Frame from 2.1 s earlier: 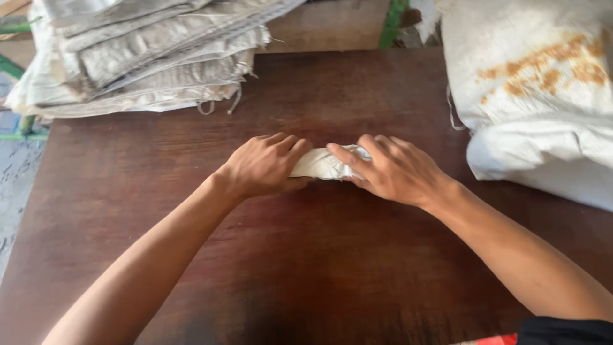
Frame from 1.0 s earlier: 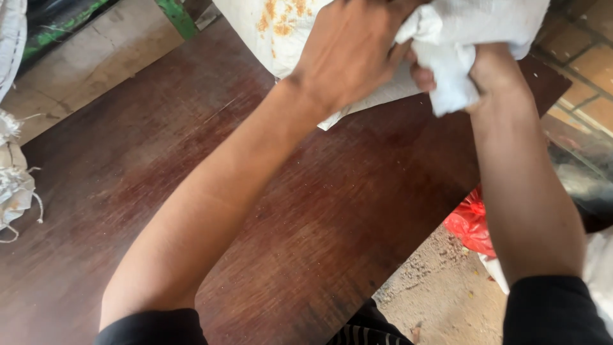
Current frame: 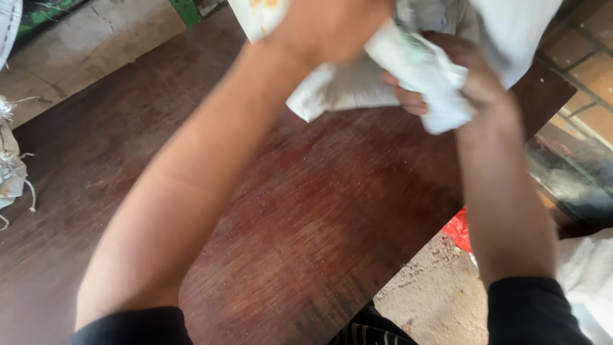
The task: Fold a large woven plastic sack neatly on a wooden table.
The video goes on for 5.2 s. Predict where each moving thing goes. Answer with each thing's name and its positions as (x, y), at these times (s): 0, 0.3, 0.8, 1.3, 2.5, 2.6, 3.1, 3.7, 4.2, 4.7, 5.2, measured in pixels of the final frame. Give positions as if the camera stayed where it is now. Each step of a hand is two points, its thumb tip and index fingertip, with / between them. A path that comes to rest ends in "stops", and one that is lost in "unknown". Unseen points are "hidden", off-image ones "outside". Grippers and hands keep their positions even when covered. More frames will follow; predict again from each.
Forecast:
small rolled white sack: (423, 75) (402, 84) (412, 102) hidden hidden hidden hidden hidden hidden hidden hidden
stuffed white sack with rust stains: (315, 24) (312, 24) (329, 16) (339, 20) (266, 46) stops
white woven sack with gear logo: hidden hidden hidden hidden hidden hidden hidden hidden outside outside (82, 278)
right hand: (429, 44)/(402, 56) (402, 16)/(374, 18) (426, 18)/(418, 1) (447, 23)/(426, 7) (278, 192)/(294, 174) (248, 232)/(257, 202) (88, 295)/(76, 265) (76, 279)/(53, 254) (62, 225)/(10, 234) (206, 188)/(168, 218) (200, 238)/(161, 199)

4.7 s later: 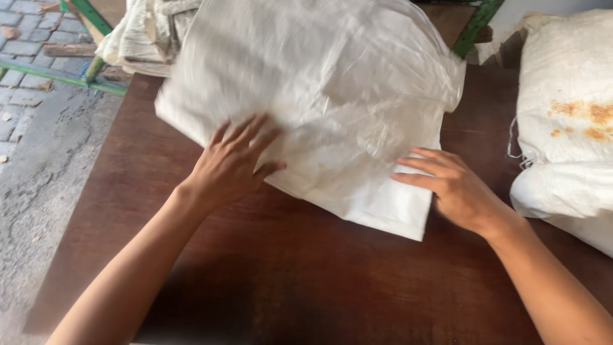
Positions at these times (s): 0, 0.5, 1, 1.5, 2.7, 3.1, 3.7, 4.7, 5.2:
white woven sack with gear logo: (321, 105) (339, 172) (334, 165) (360, 170) (376, 160) (390, 164) (405, 170) (346, 191) (363, 119)
left hand: (285, 168)/(280, 124) (302, 193)/(298, 145) (233, 137)/(191, 98) (353, 205)/(375, 189) (150, 175)/(142, 184) (229, 244)/(189, 262) (400, 120)/(394, 74) (252, 171)/(221, 99) (203, 74)/(198, 67)
right hand: (439, 179)/(394, 177) (415, 209)/(407, 163) (413, 213)/(407, 166) (409, 180)/(414, 132) (591, 220)/(597, 227) (535, 194)/(581, 168) unknown

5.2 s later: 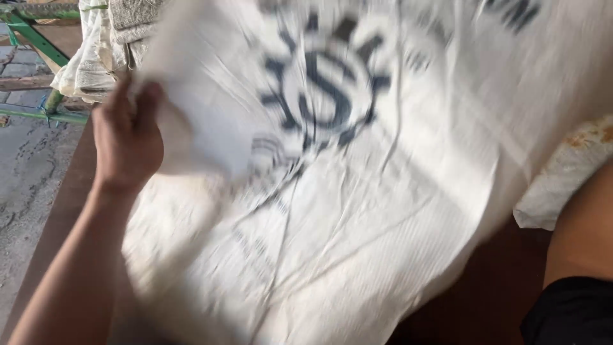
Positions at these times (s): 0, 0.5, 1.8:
white woven sack with gear logo: (326, 120) (311, 57) (312, 82)
left hand: (161, 89)/(158, 83) (184, 58)/(191, 58) (271, 199)/(279, 162)

